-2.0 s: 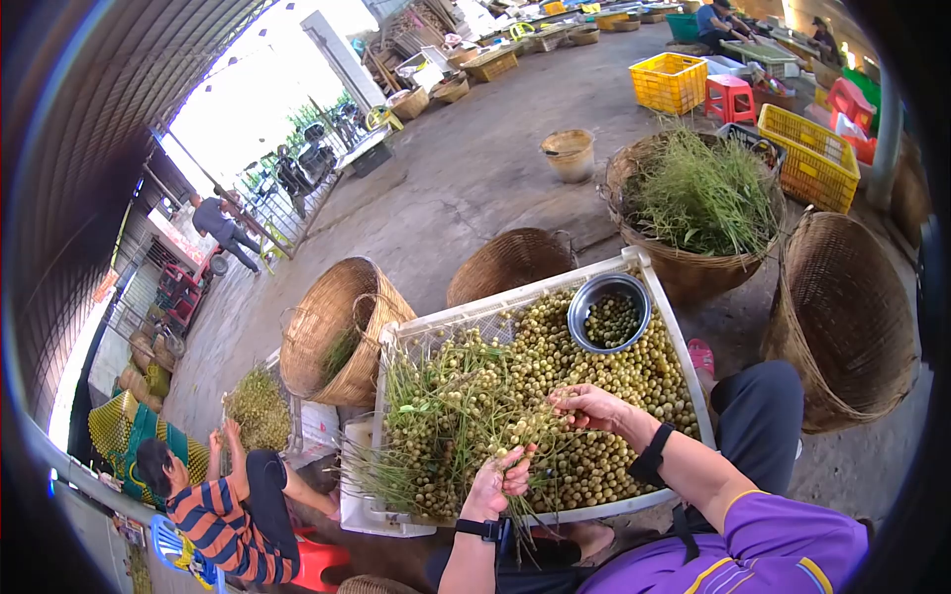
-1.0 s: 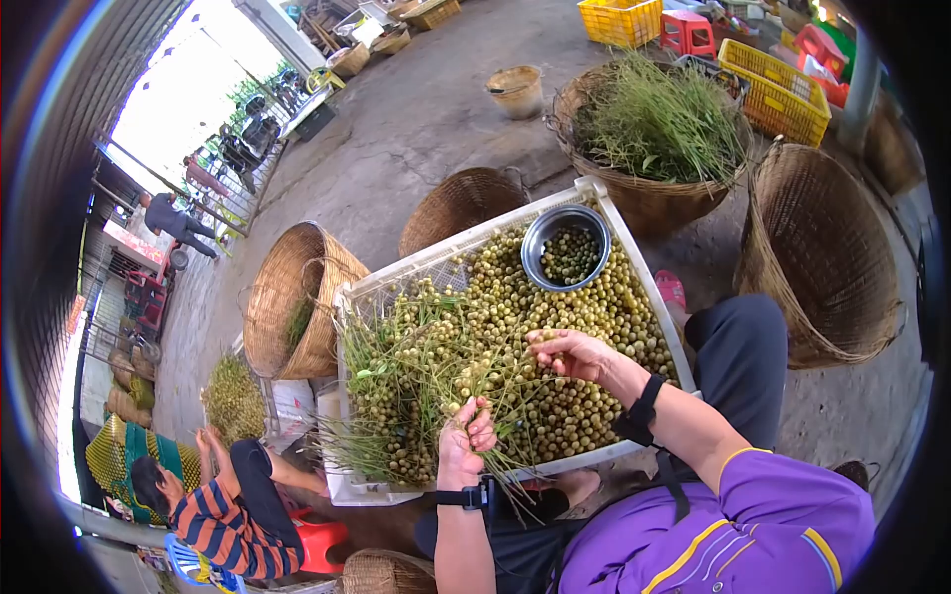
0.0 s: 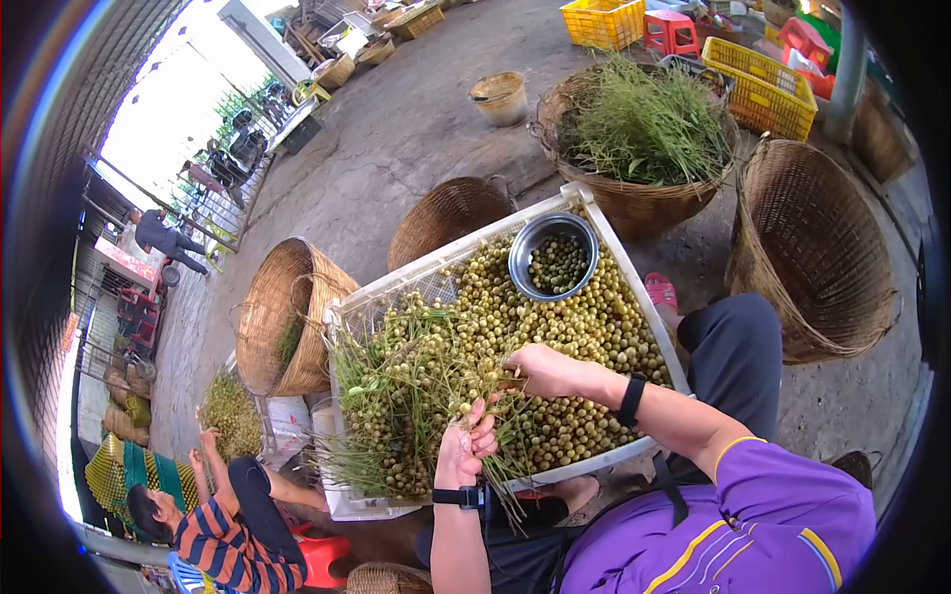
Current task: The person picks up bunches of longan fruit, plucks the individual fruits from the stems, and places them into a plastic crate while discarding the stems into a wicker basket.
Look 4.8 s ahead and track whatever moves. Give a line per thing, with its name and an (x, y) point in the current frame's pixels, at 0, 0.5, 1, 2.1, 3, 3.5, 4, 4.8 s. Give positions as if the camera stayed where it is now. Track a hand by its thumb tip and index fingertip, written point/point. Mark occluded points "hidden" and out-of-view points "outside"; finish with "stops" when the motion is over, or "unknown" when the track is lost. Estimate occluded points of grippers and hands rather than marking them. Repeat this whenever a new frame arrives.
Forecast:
bunch of longan on green stems: (478, 389) (477, 393) (464, 401) (477, 396) (478, 397) (485, 399) (467, 411) (463, 415)
left hand: (476, 402)/(493, 402) (468, 409)/(483, 415) (453, 416)/(463, 422) (467, 411)/(473, 419) (480, 412)/(490, 418) (491, 417)/(508, 396) (466, 435)/(479, 421) (472, 439)/(480, 416)
right hand: (512, 385)/(507, 375) (521, 378)/(518, 373) (551, 352)/(557, 376) (519, 366)/(508, 373) (506, 374)/(492, 369) (513, 369)/(505, 366) (516, 360)/(501, 367) (532, 341)/(522, 338)

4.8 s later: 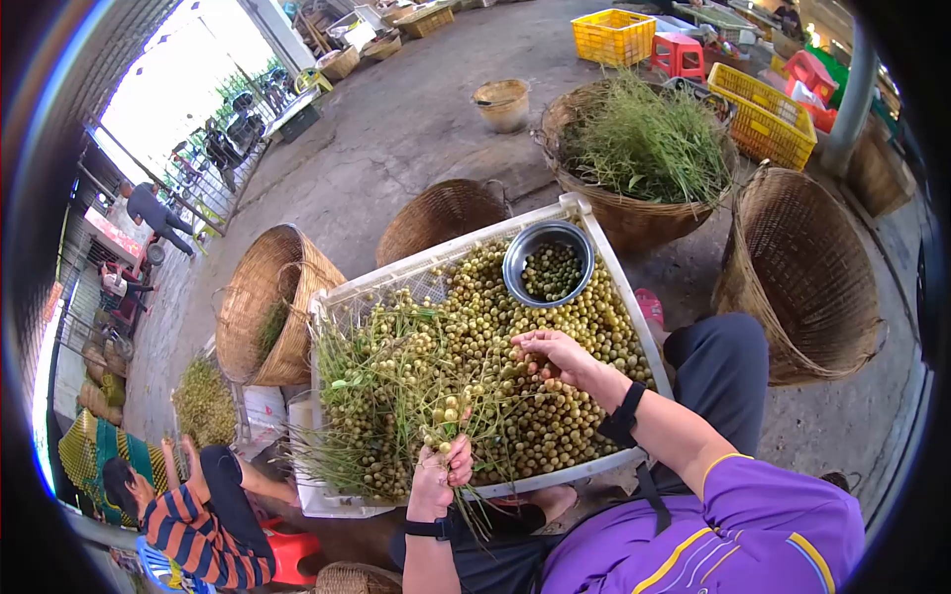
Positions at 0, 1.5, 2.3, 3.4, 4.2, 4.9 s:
bunch of longan on green stems: (452, 416) (468, 410) (461, 416) (467, 423) (472, 411) (472, 401)
left hand: (460, 440)/(468, 418) (469, 420)/(468, 404) (459, 425)/(457, 405) (468, 435)/(457, 413) (473, 427)/(462, 403) (477, 423)/(445, 393)
right hand: (524, 345)/(514, 342) (484, 397)/(484, 388) (486, 399)/(480, 411) (473, 424)/(476, 430) (492, 428)/(494, 437) (474, 426)/(484, 428)

